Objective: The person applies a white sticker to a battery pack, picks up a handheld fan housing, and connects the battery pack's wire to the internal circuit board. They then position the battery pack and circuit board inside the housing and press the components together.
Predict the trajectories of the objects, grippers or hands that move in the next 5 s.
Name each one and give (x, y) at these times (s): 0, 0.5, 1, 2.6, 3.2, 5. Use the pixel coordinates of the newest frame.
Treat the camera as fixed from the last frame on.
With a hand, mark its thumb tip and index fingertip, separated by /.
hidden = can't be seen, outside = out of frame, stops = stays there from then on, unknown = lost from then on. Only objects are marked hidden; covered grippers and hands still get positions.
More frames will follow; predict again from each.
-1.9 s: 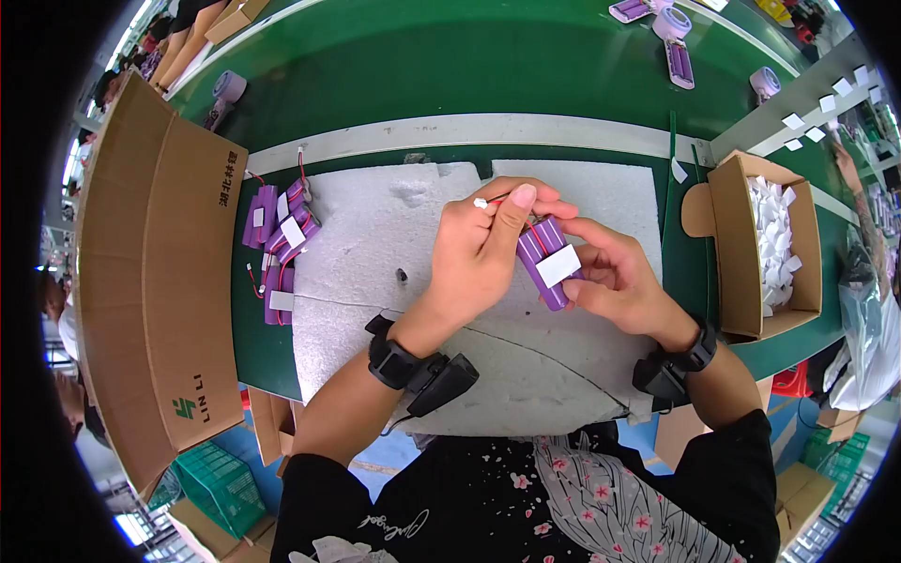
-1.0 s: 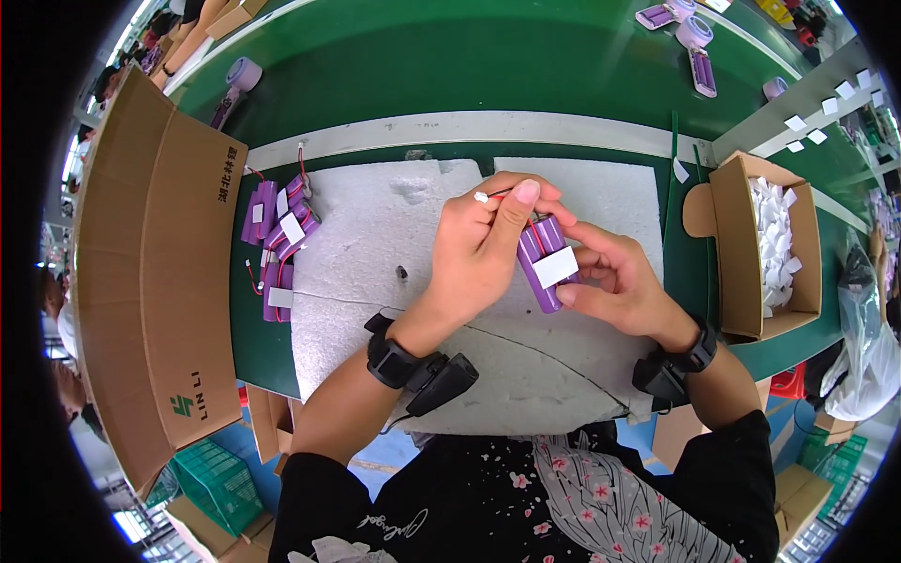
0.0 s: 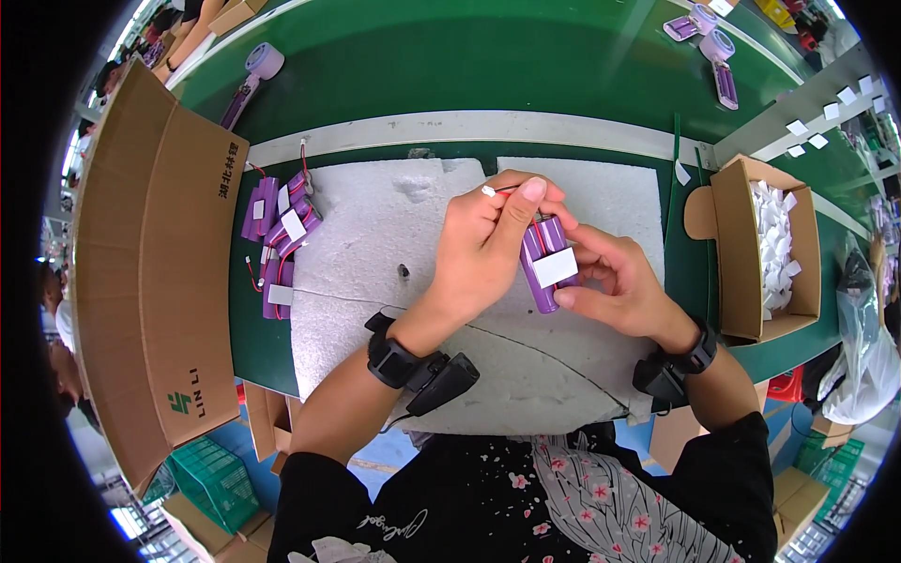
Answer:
right hand: (556, 301)/(545, 215) (556, 301)/(545, 215) (557, 301)/(542, 238) (556, 297)/(542, 232) (560, 288)/(546, 234) (567, 270)/(548, 224)

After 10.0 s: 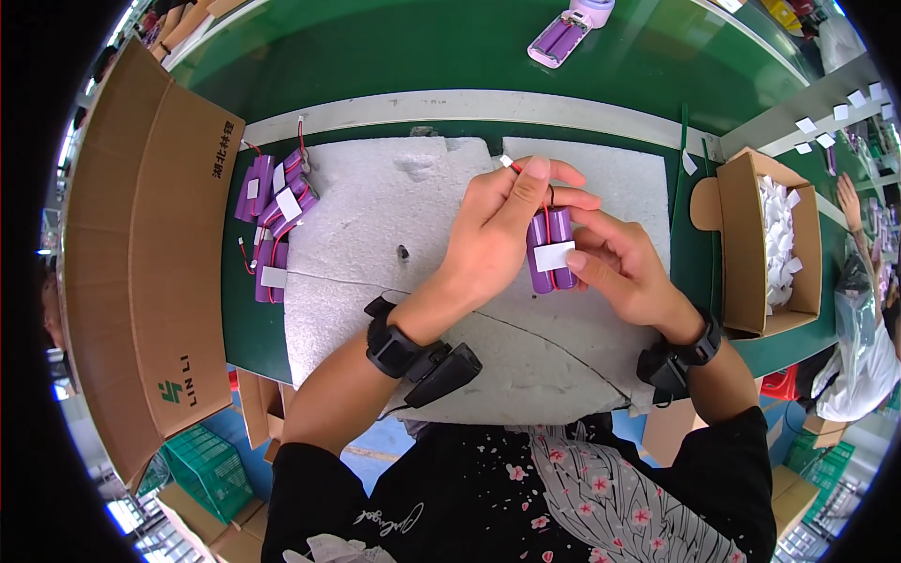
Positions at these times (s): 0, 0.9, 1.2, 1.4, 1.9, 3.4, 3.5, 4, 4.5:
right hand: (570, 260)/(554, 216) (570, 257)/(553, 214) (570, 260)/(551, 204) (569, 261)/(553, 220) (565, 267)/(553, 219) (568, 286)/(548, 214) stops

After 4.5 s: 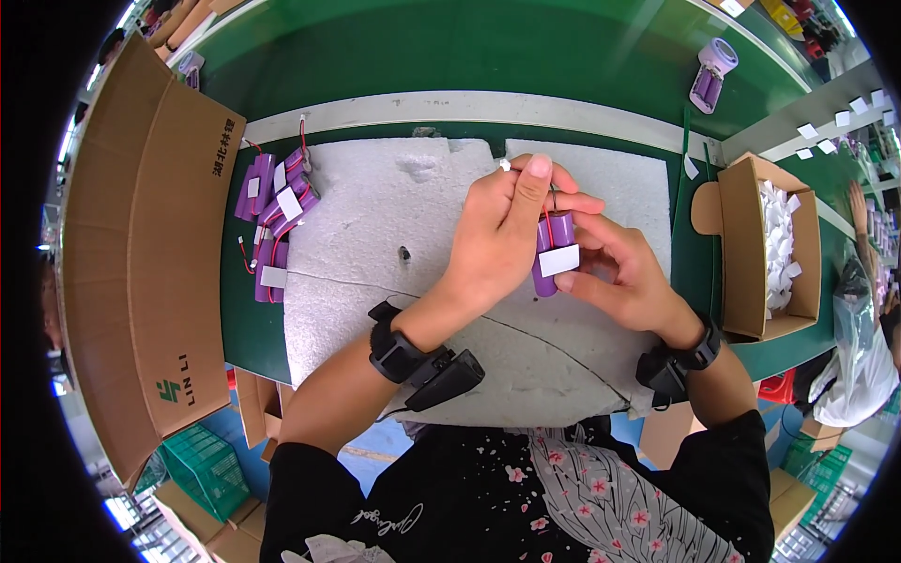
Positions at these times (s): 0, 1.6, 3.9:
right hand: (564, 286)/(549, 213) (557, 286)/(551, 233) unknown

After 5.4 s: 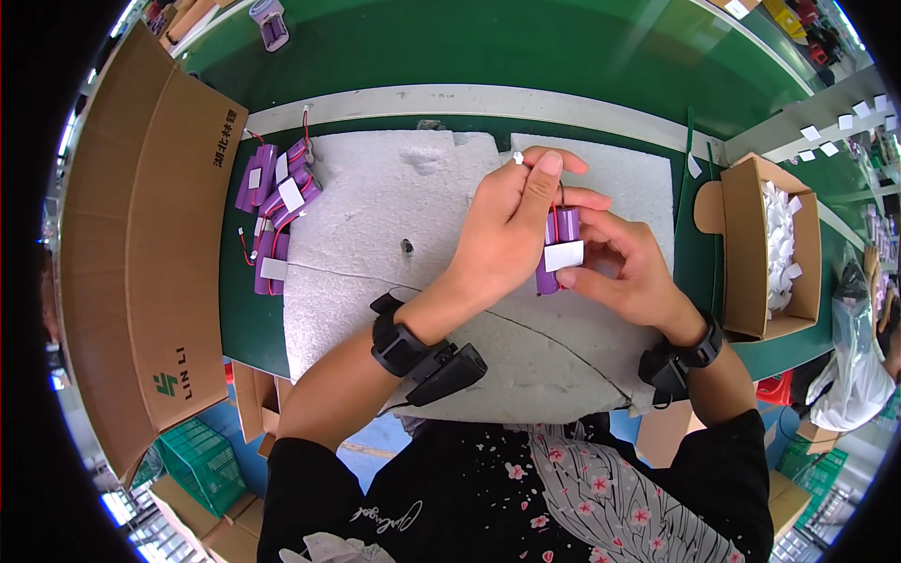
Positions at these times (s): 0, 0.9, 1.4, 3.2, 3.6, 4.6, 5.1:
left hand: (549, 151)/(582, 171) (547, 151)/(567, 193) stops

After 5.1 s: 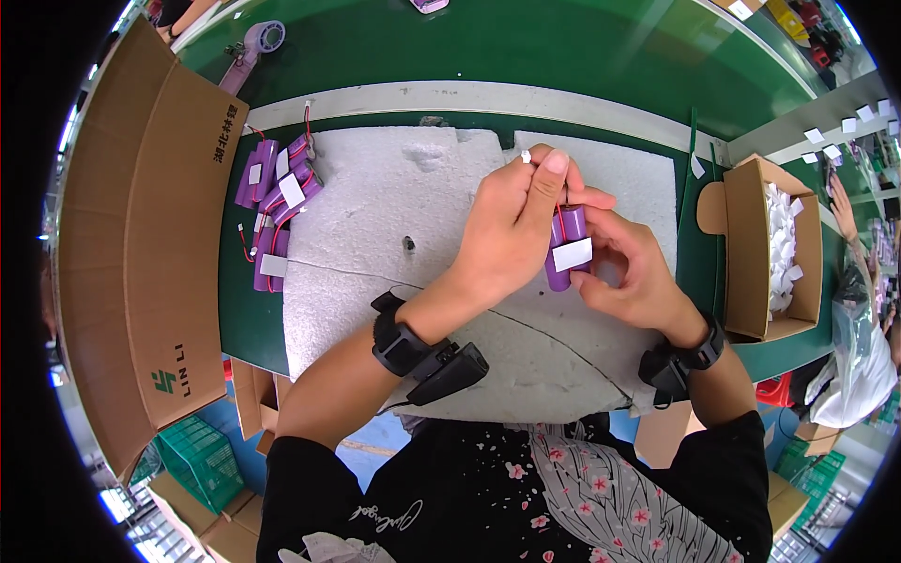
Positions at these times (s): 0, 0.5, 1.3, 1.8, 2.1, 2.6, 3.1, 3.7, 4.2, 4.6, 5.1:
purple battery pack with white sticker and wires: (569, 249) (570, 249) (570, 249) (568, 248) (566, 245) (566, 238) (564, 238) (551, 234) (565, 219) (572, 234) (580, 252)
left hand: (556, 149)/(573, 195) (556, 150)/(574, 193) (556, 151)/(574, 193) (553, 147)/(574, 192) (551, 145)/(572, 189) (541, 135)/(575, 181) (541, 135)/(573, 183) (525, 141)/(555, 185) (562, 167)/(565, 185) (578, 199)/(587, 197) (575, 224)/(591, 223)
right hand: (574, 279)/(559, 220) (574, 280)/(559, 213) (573, 281)/(560, 207) (578, 280)/(558, 214) (576, 277)/(559, 214) (574, 271)/(563, 206) (567, 274)/(561, 205) (561, 261)/(576, 250) (563, 252)/(571, 242) (569, 270)/(581, 261) (558, 286)/(569, 278)

